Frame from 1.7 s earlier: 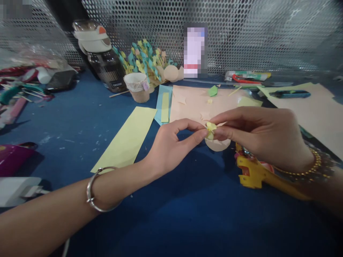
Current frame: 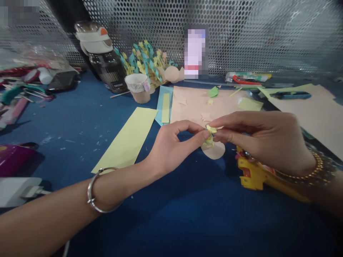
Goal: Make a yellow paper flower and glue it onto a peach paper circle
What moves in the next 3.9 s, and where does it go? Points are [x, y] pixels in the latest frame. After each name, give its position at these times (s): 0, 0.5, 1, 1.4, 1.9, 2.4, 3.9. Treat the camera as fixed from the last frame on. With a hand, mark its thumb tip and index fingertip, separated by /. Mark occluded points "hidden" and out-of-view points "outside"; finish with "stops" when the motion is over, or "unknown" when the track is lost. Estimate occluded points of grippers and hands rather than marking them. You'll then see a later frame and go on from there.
left hand: [209, 133]/[208, 135] [210, 133]/[207, 137] [210, 134]/[207, 136] [210, 134]/[207, 136] [209, 133]/[206, 136] [208, 131]/[206, 135] [210, 144]/[206, 139]

